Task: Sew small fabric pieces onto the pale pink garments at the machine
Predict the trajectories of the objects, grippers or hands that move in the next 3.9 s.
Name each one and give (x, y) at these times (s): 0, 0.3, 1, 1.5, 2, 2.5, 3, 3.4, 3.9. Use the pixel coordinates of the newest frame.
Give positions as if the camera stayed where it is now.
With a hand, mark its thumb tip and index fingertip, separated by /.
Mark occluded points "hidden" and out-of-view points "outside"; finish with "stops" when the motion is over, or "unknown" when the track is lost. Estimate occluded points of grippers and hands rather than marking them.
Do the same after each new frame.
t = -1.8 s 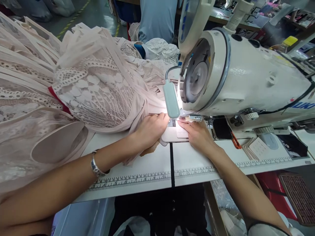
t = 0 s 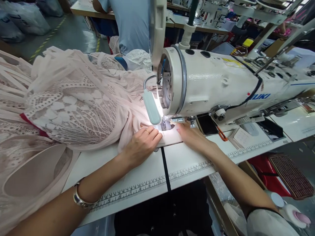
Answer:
pale pink lace garment: (134, 119) (136, 121) (135, 125) (137, 128) (137, 130) (140, 132) (139, 131) (137, 130) (140, 128)
small pale pink fabric label: hidden hidden (244, 135) (176, 132) (170, 135) (170, 136) (170, 136) (166, 134) (170, 132)
left hand: (154, 136)/(157, 139) (154, 137)/(162, 137) (150, 137)/(165, 135) (157, 140)/(163, 132) (156, 141)/(164, 134) (161, 148)/(169, 139) (161, 146)/(168, 136) (159, 140)/(163, 139) (163, 141)/(170, 133)
right hand: (179, 129)/(172, 125) (232, 137)/(233, 134) (247, 131)/(248, 139) (178, 130)/(176, 127) (172, 131)/(172, 133) (171, 130)/(173, 134) (170, 130)/(171, 135) (169, 135)/(164, 134) (177, 130)/(164, 127)

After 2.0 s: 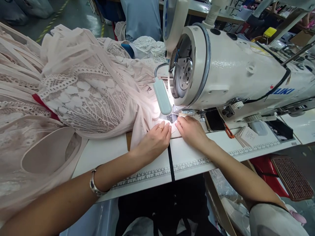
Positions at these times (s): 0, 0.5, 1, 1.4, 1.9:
left hand: (162, 132)/(170, 126) (167, 140)/(175, 131) (167, 138)/(174, 129) (165, 132)/(168, 131) (169, 133)/(176, 126)
right hand: (178, 124)/(178, 126) (177, 123)/(179, 127) (176, 123)/(177, 128) (175, 128)/(170, 127) (183, 124)/(170, 120)

